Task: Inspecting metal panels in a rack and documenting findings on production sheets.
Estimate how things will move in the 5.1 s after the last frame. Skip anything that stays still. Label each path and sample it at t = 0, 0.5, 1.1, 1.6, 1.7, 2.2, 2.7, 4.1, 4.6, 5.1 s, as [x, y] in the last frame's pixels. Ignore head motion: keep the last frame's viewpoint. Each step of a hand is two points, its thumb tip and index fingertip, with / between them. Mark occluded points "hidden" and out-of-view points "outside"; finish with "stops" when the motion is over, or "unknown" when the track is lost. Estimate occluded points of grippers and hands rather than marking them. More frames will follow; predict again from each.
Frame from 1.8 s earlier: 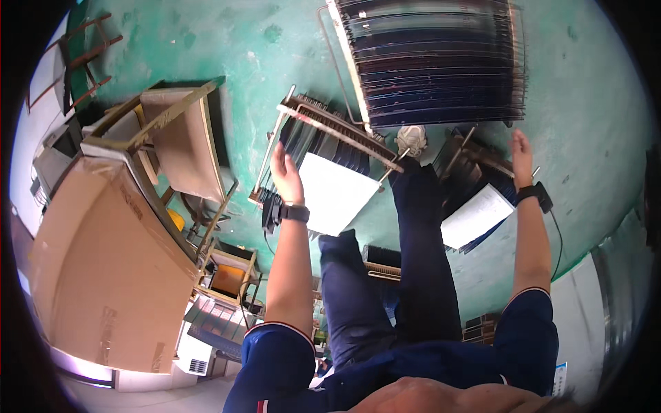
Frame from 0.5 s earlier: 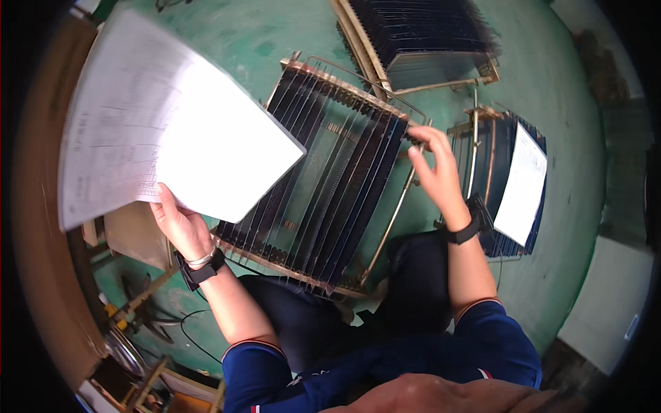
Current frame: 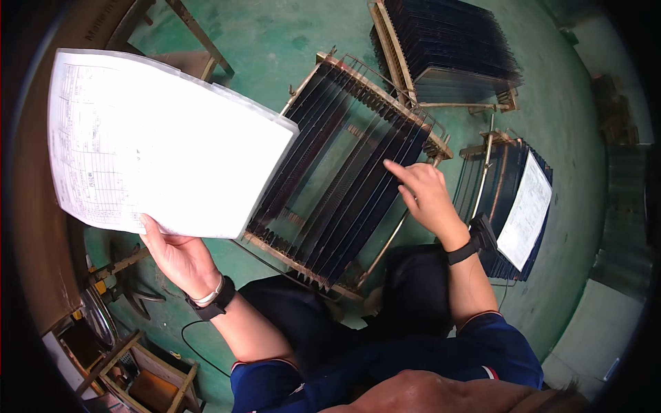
production sheet in clear plastic sleeve: [165, 147] [160, 151] [139, 154] [130, 151] [128, 153] [124, 159] [146, 150] [281, 156] [290, 151] [291, 158]
blue-striped metal panel: hidden hidden hidden hidden hidden hidden hidden [413, 234] [531, 181] [495, 156]
left hand: [142, 221]/[139, 202] [137, 228]/[139, 207] [132, 234]/[129, 213] [132, 226]/[129, 206] [131, 226]/[128, 205] [131, 227]/[128, 207] [139, 222]/[137, 199] [240, 182]/[232, 159] [288, 176]/[276, 142] [343, 213]/[355, 189]
right hand: [403, 188]/[394, 172] [388, 171]/[390, 167] [350, 155]/[358, 154] [336, 137]/[327, 117] [336, 134]/[330, 119] [318, 132]/[305, 107] [321, 127]/[309, 108] [458, 229]/[453, 216] [591, 255]/[590, 230] [566, 207]/[558, 185]

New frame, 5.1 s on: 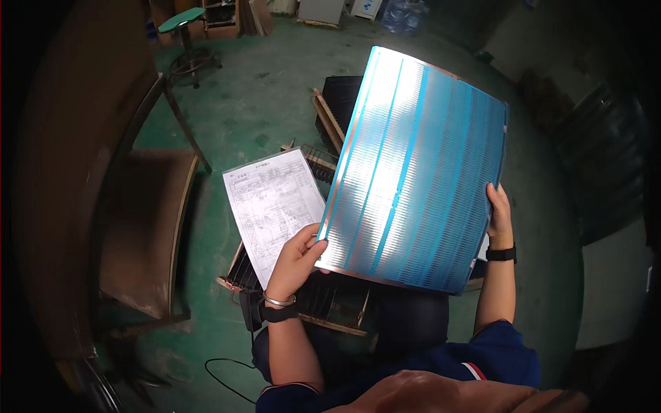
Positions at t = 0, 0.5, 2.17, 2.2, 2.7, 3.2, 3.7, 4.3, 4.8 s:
blue-striped metal panel: [415, 173] [407, 177] [456, 152] [454, 152] [449, 162] [414, 190] [428, 158] [402, 252] [411, 246]
left hand: [326, 244]/[330, 228] [313, 233]/[315, 221] [400, 261]/[415, 252] [401, 262]/[415, 252] [404, 267]/[416, 256] [358, 231]/[357, 210] [381, 238]/[383, 219] [303, 330]/[306, 336] [320, 329]/[328, 335]
right hand: [490, 183]/[479, 173] [495, 176]/[465, 170] unknown

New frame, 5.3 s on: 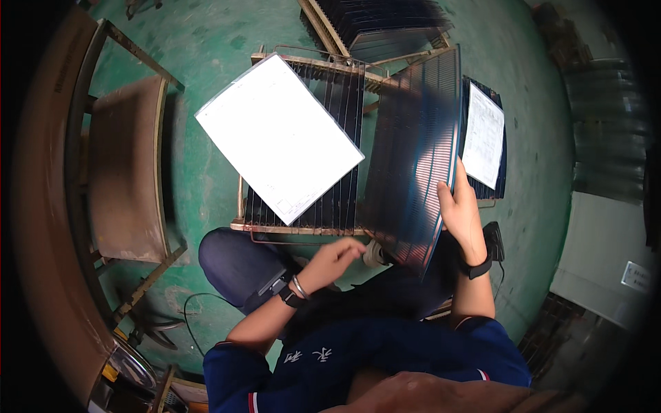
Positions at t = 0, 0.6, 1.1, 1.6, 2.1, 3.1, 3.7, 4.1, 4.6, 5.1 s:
blue-striped metal panel: [415, 160] [412, 152] [412, 155] [418, 147] [400, 154] [374, 152] [399, 151] [544, 63] [442, 133] [421, 106]
left hand: [354, 252]/[360, 249] [315, 184]/[318, 162] unknown
right hand: [443, 183]/[453, 151] [452, 164]/[451, 132] [453, 169]/[452, 140] [449, 151]/[449, 124] [410, 161]/[418, 141] [379, 169]/[381, 151] [436, 174]/[434, 156] [583, 181]/[584, 172] [526, 158]/[528, 152] [516, 147]/[523, 130]

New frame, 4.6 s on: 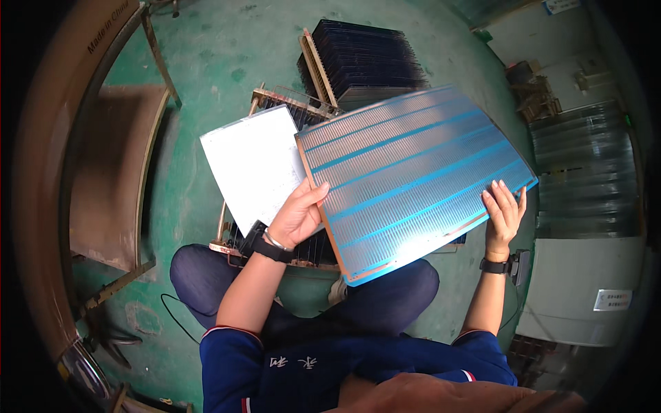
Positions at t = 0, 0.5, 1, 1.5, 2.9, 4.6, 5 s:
production sheet in clear plastic sleeve: [258, 167] [258, 167] [258, 167] [258, 167] [258, 188] [227, 194] [270, 189]
blue-striped metal panel: [413, 178] [397, 155] [414, 155] [417, 189] [364, 195] hidden hidden
blue-striped metal panel: hidden hidden hidden hidden hidden [388, 193] [423, 158]
left hand: [321, 181]/[332, 166] [329, 197]/[330, 175] [349, 211]/[356, 197] [250, 201]/[229, 176] [228, 203]/[214, 188] [173, 212]/[165, 201] [188, 221]/[181, 208]
right hand: [484, 198]/[485, 192] [476, 191]/[482, 175] [468, 202]/[478, 185] [438, 225]/[448, 204] [381, 192]/[395, 162] [438, 171]/[431, 172] [494, 169]/[484, 162]

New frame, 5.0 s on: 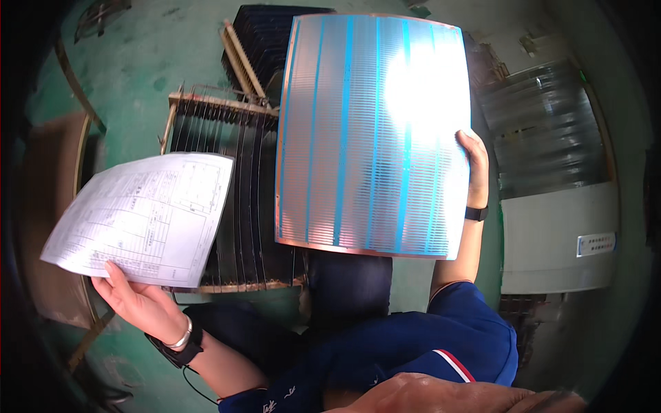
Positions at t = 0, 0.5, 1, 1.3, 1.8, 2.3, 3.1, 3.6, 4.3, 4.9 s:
production sheet in clear plastic sleeve: [150, 219] [146, 232] [148, 225] [177, 235] [216, 265] [192, 220] [130, 225] [124, 233] [118, 242] [123, 240]
blue-striped metal panel: [372, 134] [372, 119] [390, 94] [311, 16] [256, 105] [413, 56] [376, 65] [371, 103] [329, 171] [323, 194]
left hand: [106, 269]/[99, 253] [114, 278]/[107, 260] [120, 271]/[109, 252] [134, 260]/[122, 241] [166, 253]/[158, 219] [156, 258]/[140, 229] [138, 272]/[121, 248] [134, 275]/[118, 253] [119, 274]/[96, 258] [116, 280]/[93, 264]
right hand: [462, 134]/[447, 128] [466, 134]/[454, 126] [483, 122]/[471, 111] [442, 87]/[440, 64] [344, 139]/[331, 134] [418, 109]/[417, 93] [456, 118]/[446, 101] [473, 130]/[460, 120] [390, 156]/[380, 151] [362, 158]/[358, 133]

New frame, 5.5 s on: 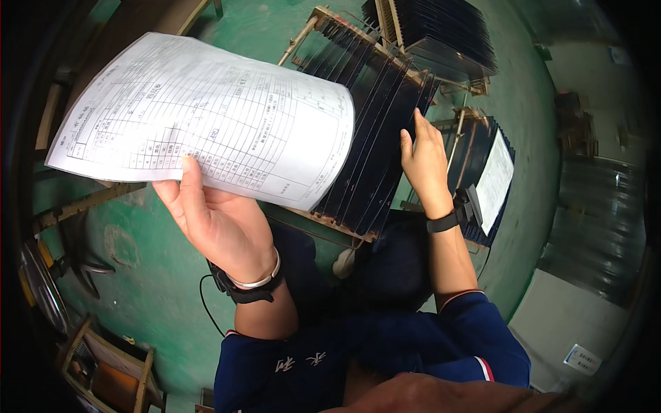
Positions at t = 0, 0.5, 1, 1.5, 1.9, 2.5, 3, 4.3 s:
production sheet in clear plastic sleeve: [207, 119] [195, 121] [214, 119] [228, 123] [232, 127] [206, 136] [199, 144] [202, 127]
blue-striped metal panel: [395, 155] [400, 146] [422, 160] [423, 163] [420, 163] [404, 150] [402, 161] hidden
left hand: [184, 162]/[157, 130] [182, 157]/[159, 130] [180, 160]/[158, 130] [178, 165]/[158, 135] [174, 168]/[153, 138] [170, 174]/[144, 149] [175, 180]/[153, 153] [162, 179]/[127, 156]
right hand: [405, 132]/[420, 111] [408, 128]/[412, 141] [472, 146]/[468, 152] [478, 157]/[470, 156] [477, 160]/[467, 159] [415, 131]/[437, 105] [390, 133]/[409, 102] [333, 163]/[339, 142]

